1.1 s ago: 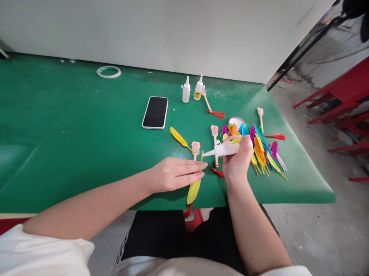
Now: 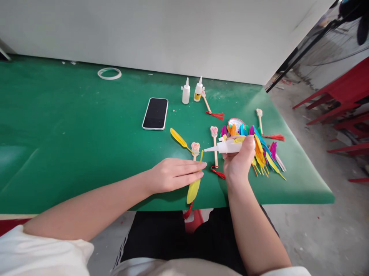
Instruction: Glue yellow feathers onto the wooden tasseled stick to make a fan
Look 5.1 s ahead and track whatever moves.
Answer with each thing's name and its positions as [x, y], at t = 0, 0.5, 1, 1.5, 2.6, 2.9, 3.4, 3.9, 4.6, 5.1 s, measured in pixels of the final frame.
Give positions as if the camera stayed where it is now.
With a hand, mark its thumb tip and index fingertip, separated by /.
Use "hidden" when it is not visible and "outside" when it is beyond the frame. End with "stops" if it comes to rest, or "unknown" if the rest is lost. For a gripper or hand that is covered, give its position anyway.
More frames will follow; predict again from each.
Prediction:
white glue bottle with yellow label: [230, 146] [229, 145] [236, 136] [230, 145] [228, 148] [230, 144] [232, 135] [216, 137] [212, 138] [212, 138]
pale yellow feather: [194, 186] [194, 186] [194, 187] [194, 187] [194, 187] [194, 187] [193, 187] [175, 137] [194, 149] [225, 147]
wooden stick with pink flower head and red tassel: [195, 158] [195, 158] [195, 158] [195, 158] [195, 158] [195, 158] [195, 158] [195, 158] [195, 158] [193, 170]
left hand: [193, 178]/[203, 176] [193, 178]/[203, 176] [193, 178]/[203, 177] [193, 178]/[203, 177] [192, 177]/[203, 177] [192, 178]/[203, 176] [191, 176]/[203, 175] [180, 142]/[185, 137] [193, 157]/[195, 138] [188, 176]/[197, 173]
right hand: [250, 135]/[231, 141] [248, 136]/[228, 141] [253, 131]/[240, 135] [244, 134]/[230, 140] [239, 136]/[227, 141] [240, 136]/[230, 139] [232, 133]/[234, 131] [209, 142]/[215, 132] [200, 151]/[198, 147] [227, 144]/[227, 149]

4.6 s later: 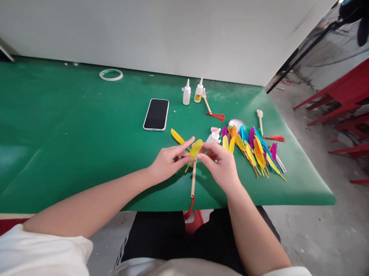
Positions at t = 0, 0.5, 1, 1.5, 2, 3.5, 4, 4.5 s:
pale yellow feather: [195, 150] [226, 148] [212, 156] stops
golden yellow feather: [179, 138] [179, 138] [174, 151] [175, 152] [175, 152] [175, 152] [173, 149] [173, 149]
wooden stick with pink flower head and red tassel: [194, 171] [194, 171] [188, 188] [188, 188] [188, 188] stops
left hand: [193, 158]/[195, 139] [188, 177]/[198, 174] [182, 193]/[192, 186] [185, 190]/[191, 184] [185, 189]/[190, 184] [183, 179]/[191, 173] [184, 167]/[191, 167] [186, 168]/[191, 167]
right hand: [200, 152]/[199, 148] [227, 146]/[227, 150] [214, 152]/[216, 158] [211, 155]/[214, 160] [212, 155]/[214, 162] unknown

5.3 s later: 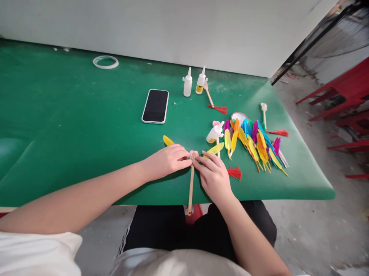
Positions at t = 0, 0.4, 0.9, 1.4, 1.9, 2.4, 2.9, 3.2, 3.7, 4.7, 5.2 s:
left hand: [190, 163]/[189, 164] [190, 163]/[190, 163] [186, 159]/[189, 161] [190, 163]/[192, 162] [189, 163]/[191, 165] [185, 161]/[192, 161] stops

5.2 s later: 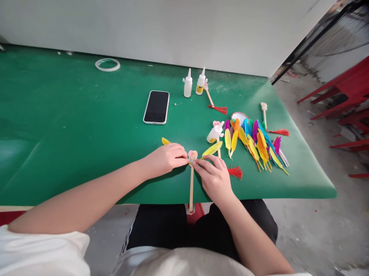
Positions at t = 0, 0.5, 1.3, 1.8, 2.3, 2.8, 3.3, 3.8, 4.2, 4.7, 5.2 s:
pale yellow feather: [212, 150] [213, 148] [213, 149] [211, 150] [214, 154] [232, 128] [202, 116] [147, 113] [154, 122] stops
golden yellow feather: [168, 143] [169, 140] [171, 142] [171, 142] [179, 146] [167, 134] [155, 114] [198, 114] [204, 122] stops
wooden stick with pink flower head and red tassel: [192, 181] [190, 179] [190, 180] [190, 180] [194, 181] [199, 167] [176, 154] [174, 148] [179, 155] stops
left hand: [185, 160]/[189, 163] [184, 159]/[190, 162] [188, 161]/[193, 163] [188, 163]/[195, 165] [170, 149]/[179, 155] [185, 158]/[193, 156] [176, 141]/[184, 145] [174, 136]/[176, 137] [182, 144]/[183, 144] stops
right hand: [201, 168]/[192, 164] [203, 168]/[192, 161] [206, 166]/[195, 160] [204, 166]/[201, 168] [192, 177]/[198, 189] [193, 168]/[196, 173] [171, 156]/[171, 158] [172, 147]/[175, 149] [187, 136]/[187, 140] [186, 138]/[185, 142] [183, 140]/[184, 143]

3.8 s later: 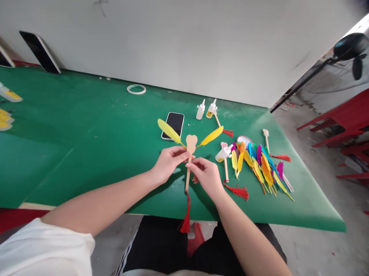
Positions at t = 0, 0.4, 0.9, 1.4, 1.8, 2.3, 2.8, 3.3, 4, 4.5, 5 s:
pale yellow feather: [170, 132] [175, 140] stops
golden yellow feather: [212, 136] [216, 144] [214, 143] [214, 143] [215, 144] stops
wooden stick with pink flower head and red tassel: [189, 163] [193, 170] stops
left hand: [191, 153]/[191, 154] [196, 160]/[197, 161] [199, 161]/[195, 164] [198, 161]/[195, 163] [199, 162]/[196, 163] [199, 164]/[196, 164] [191, 151]/[190, 152] [191, 152]/[191, 152] [196, 158]/[195, 158] stops
right hand: [188, 162]/[189, 165] [202, 154]/[200, 157] [201, 155]/[199, 159] [198, 158]/[197, 160] [198, 158]/[198, 161] [198, 159]/[198, 162] [198, 158]/[198, 160] [196, 159]/[195, 162] [196, 159]/[196, 162] [196, 160]/[193, 162] [196, 161]/[196, 166]

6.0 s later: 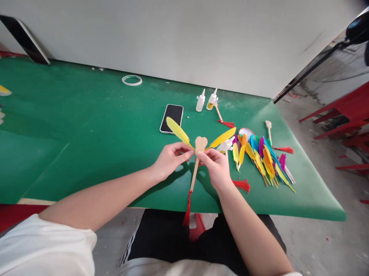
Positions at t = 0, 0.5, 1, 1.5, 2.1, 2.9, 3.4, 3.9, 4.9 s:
pale yellow feather: [178, 131] [178, 131] [176, 131] [178, 131] [179, 131] [177, 132] [175, 128] [210, 124] [212, 131]
golden yellow feather: [223, 138] [223, 139] [217, 138] [218, 140] [220, 139] [218, 139] [219, 128] [162, 134] [166, 133]
wooden stick with pink flower head and red tassel: [197, 165] [196, 165] [194, 164] [193, 165] [193, 165] [193, 165] [193, 158] [194, 158] [192, 164]
right hand: [199, 153]/[200, 158] [198, 153]/[199, 158] [199, 152]/[200, 153] [199, 152]/[198, 154] [200, 152]/[198, 154] [198, 152]/[198, 156] [197, 156]/[193, 157] [188, 163]/[189, 161] [225, 148]/[230, 139]

